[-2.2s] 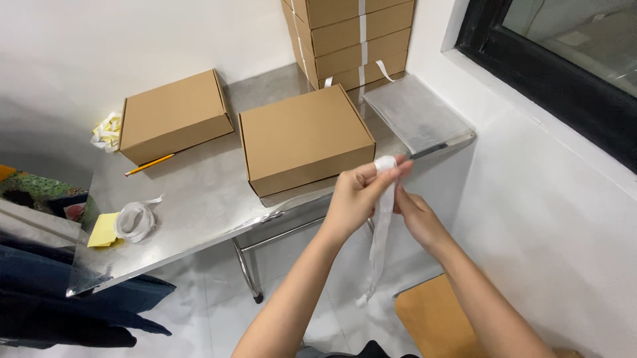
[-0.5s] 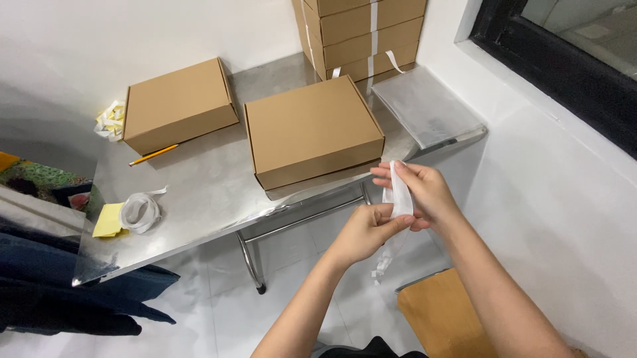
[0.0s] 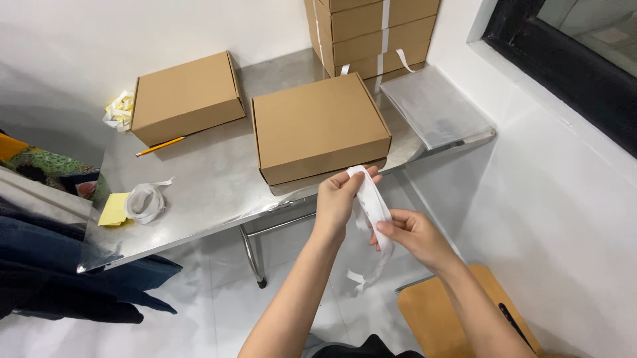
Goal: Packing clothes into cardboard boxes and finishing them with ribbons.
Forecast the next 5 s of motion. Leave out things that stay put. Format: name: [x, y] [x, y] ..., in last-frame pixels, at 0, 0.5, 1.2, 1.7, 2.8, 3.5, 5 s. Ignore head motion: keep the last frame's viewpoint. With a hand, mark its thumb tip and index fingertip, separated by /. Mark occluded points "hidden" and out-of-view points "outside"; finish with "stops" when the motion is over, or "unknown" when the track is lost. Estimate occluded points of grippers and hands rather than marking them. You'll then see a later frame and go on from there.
long white ribbon: [374, 209] [388, 211] [386, 194] [388, 194] [387, 193] [383, 194] [359, 219]
left hand: [363, 177]/[368, 169] [361, 187]/[388, 201] [400, 226]/[394, 214] [384, 220]/[377, 218] [367, 203]/[362, 193] [387, 216]/[389, 217] [358, 201]/[350, 195]
right hand: [375, 224]/[368, 225] [384, 211]/[373, 199] [384, 185]/[369, 174] [402, 200]/[379, 154] [403, 209]/[376, 153] [396, 211]/[373, 163] [368, 197]/[339, 200]

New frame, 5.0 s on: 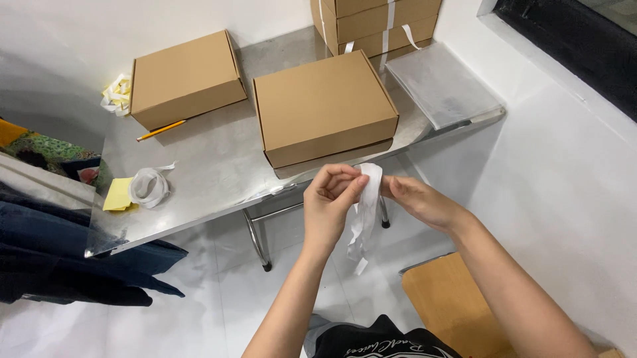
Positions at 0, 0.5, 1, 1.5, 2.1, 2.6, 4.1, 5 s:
long white ribbon: [367, 197] [374, 187] [372, 183] [380, 194] [357, 203] [374, 203] [279, 203] [147, 146]
left hand: [367, 178]/[358, 173] [370, 203]/[361, 196] [388, 208]/[366, 179] [397, 213]/[400, 212] [354, 169]/[354, 170] [351, 181]/[381, 229] [287, 189]/[283, 193] [158, 168]/[144, 166]
right hand: [378, 173]/[346, 178] [374, 189]/[360, 163] [370, 184]/[357, 167] [375, 165]/[359, 162] [353, 229]/[346, 233] [359, 186]/[349, 182] [281, 219]/[279, 235] [125, 131]/[129, 142]

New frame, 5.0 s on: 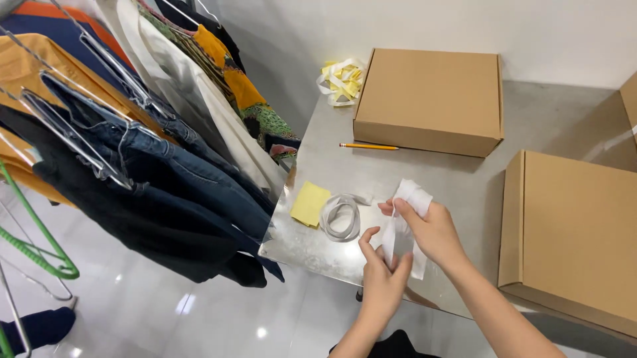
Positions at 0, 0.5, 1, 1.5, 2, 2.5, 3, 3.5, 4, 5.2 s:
long white ribbon: [406, 224] [400, 204] [375, 236] [357, 238] [345, 235] [356, 231] [357, 227] [350, 226] [346, 228] [337, 214]
left hand: [406, 256]/[383, 234] [397, 241]/[411, 243] [353, 212]/[372, 232] [357, 227]/[353, 220] [336, 224]/[338, 211] [351, 226]/[354, 229] [346, 204]/[346, 195] [341, 209]/[344, 193] [323, 215]/[325, 203] [523, 286]/[507, 277]
right hand: [398, 200]/[388, 207] [384, 172]/[378, 177] [359, 228]/[369, 241] [346, 239]/[345, 230] [352, 239]/[349, 230] [362, 209]/[357, 212] [355, 212]/[354, 213] [345, 231]/[355, 214] [352, 236]/[370, 218] [629, 342]/[625, 336]

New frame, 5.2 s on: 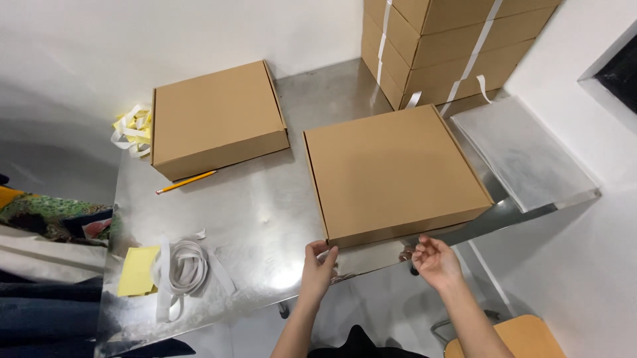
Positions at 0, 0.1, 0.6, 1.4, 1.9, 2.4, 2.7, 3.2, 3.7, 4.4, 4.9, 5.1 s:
brown cardboard mailer box: [394, 176] [392, 175] [384, 178] [395, 200] [393, 166] [393, 159] [382, 161] [378, 156] stops
clear plastic zip bag: hidden hidden hidden hidden [382, 186] [382, 186] [382, 186] [374, 187] [379, 174] [384, 148] [406, 198] [400, 228]
left hand: [334, 248]/[327, 245] [339, 243]/[325, 245] [341, 250]/[329, 253] [315, 261]/[319, 251] [331, 221]/[318, 204] [321, 216]/[304, 193] [319, 214]/[309, 196] [325, 208]/[336, 186] [314, 184]/[327, 158] [312, 130]/[300, 113] [325, 169]/[321, 156] [328, 212]/[321, 197]
right hand: [428, 241]/[425, 237] [430, 240]/[427, 237] [429, 239]/[427, 250] [453, 241]/[458, 256] [441, 67]/[435, 75] [411, 70]/[420, 57] [425, 161]/[434, 148] [438, 213]/[432, 172] [445, 178]/[449, 146] [469, 119]/[480, 100] [507, 176]/[499, 171] [505, 231]/[493, 224]

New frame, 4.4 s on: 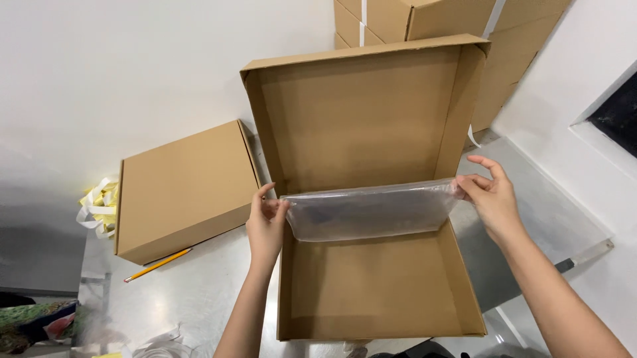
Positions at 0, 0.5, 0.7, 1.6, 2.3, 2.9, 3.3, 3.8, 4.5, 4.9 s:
clear plastic zip bag: [370, 211] [399, 276] [396, 310] [384, 337] [378, 339] [382, 339] [382, 341] [392, 349] [389, 347] [386, 347]
left hand: [287, 204]/[272, 186] [301, 260]/[296, 241] [308, 312]/[300, 286] outside outside outside outside outside outside outside
right hand: [460, 180]/[469, 159] [513, 260]/[501, 250] [518, 323]/[502, 310] outside outside outside outside outside outside outside

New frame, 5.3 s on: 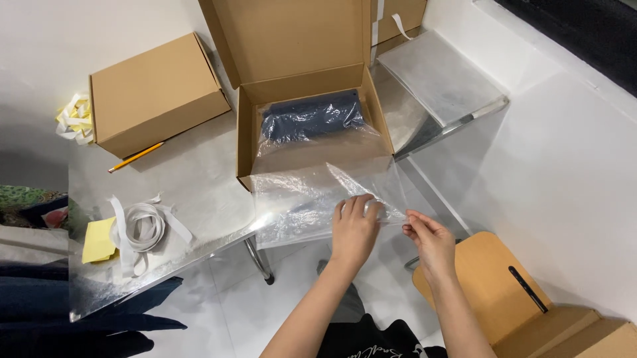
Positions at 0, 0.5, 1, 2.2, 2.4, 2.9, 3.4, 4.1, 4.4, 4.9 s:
clear plastic zip bag: [324, 181] [325, 177] [327, 177] [326, 178] [325, 174] [327, 165] [328, 165] [332, 170] [331, 167] [338, 165]
left hand: [375, 224]/[378, 207] [292, 241]/[296, 239] [325, 234]/[319, 225] [290, 231]/[289, 238] [272, 221]/[271, 233] [256, 191]/[267, 164] [257, 182]/[263, 143] [228, 133]/[244, 125] [231, 90]/[244, 88] [254, 94]/[266, 92]
right hand: [410, 218]/[409, 212] [413, 219]/[411, 212] [414, 217]/[413, 211] [414, 219]/[412, 213] [414, 215]/[416, 207] [419, 185]/[424, 174] [355, 205]/[352, 188] [321, 139]/[334, 131] [335, 124]/[333, 135] [319, 100]/[343, 128]

